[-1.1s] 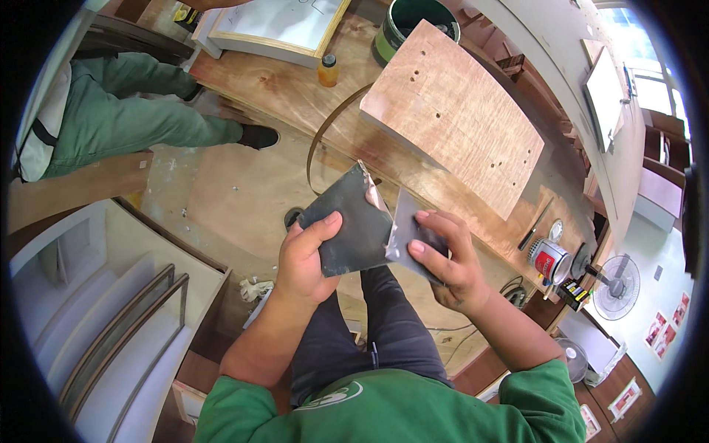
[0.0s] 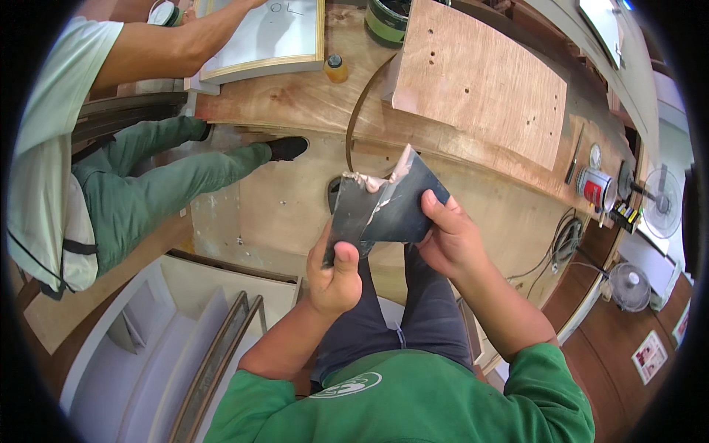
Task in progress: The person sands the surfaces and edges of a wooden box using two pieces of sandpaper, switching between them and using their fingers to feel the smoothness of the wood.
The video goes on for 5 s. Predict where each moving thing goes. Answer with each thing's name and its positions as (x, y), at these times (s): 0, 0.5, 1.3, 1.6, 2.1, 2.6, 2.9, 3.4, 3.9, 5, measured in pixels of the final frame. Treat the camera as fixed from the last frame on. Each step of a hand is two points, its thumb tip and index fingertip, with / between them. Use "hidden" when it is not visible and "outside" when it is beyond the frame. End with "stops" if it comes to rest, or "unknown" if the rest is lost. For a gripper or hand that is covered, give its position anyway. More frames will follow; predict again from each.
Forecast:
dark gray metal scraper blade: (352, 214) (332, 197) (366, 103) (369, 107) (367, 118) (344, 161) (352, 199) (370, 218) (383, 238) (352, 184)
blue-gray metal scraper blade: (407, 204) (443, 200) (432, 195) (430, 194) (429, 195) (439, 197) (428, 212) (428, 201) (452, 229) (465, 93)
left hand: (339, 249)/(349, 202) (327, 208)/(332, 190) (367, 109)/(377, 84) (367, 115)/(379, 94) (360, 126)/(375, 107) (339, 177)/(345, 160) (327, 183)/(346, 173) (356, 208)/(373, 189) (371, 224)/(394, 212) (327, 198)/(341, 177)
right hand: (428, 192)/(407, 178) (473, 194)/(445, 171) (456, 190)/(433, 174) (456, 187)/(432, 173) (454, 188)/(432, 174) (463, 194)/(445, 179) (445, 232)/(437, 196) (447, 220)/(425, 202) (469, 204)/(450, 201) (490, 112)/(468, 83)

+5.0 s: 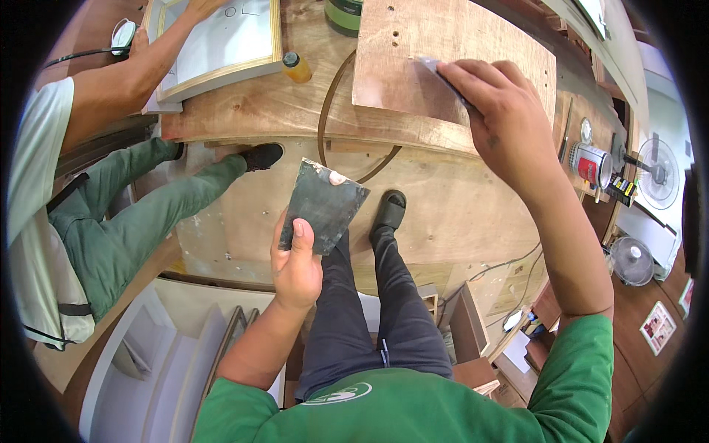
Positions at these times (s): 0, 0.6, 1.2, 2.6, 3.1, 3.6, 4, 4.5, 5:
dark gray metal scraper blade: (322, 203) (308, 202) (316, 186) (311, 214) (379, 242) (467, 232) stops
blue-gray metal scraper blade: (445, 81) (430, 120) (448, 162) (417, 217) (502, 143) (419, 75) (381, 59) (375, 56) (374, 60)
left hand: (295, 224)/(310, 195) (283, 218)/(297, 194) (290, 200)/(306, 179) (293, 189)/(326, 177) (362, 230)/(380, 217) (455, 229)/(459, 225) stops
right hand: (477, 100)/(447, 68) (464, 146)/(431, 114) (481, 181)/(446, 151) (465, 234)/(412, 234) (534, 135)/(497, 114) (465, 64)/(419, 77) (431, 42)/(379, 76) (420, 41)/(370, 70) (421, 43)/(369, 74)

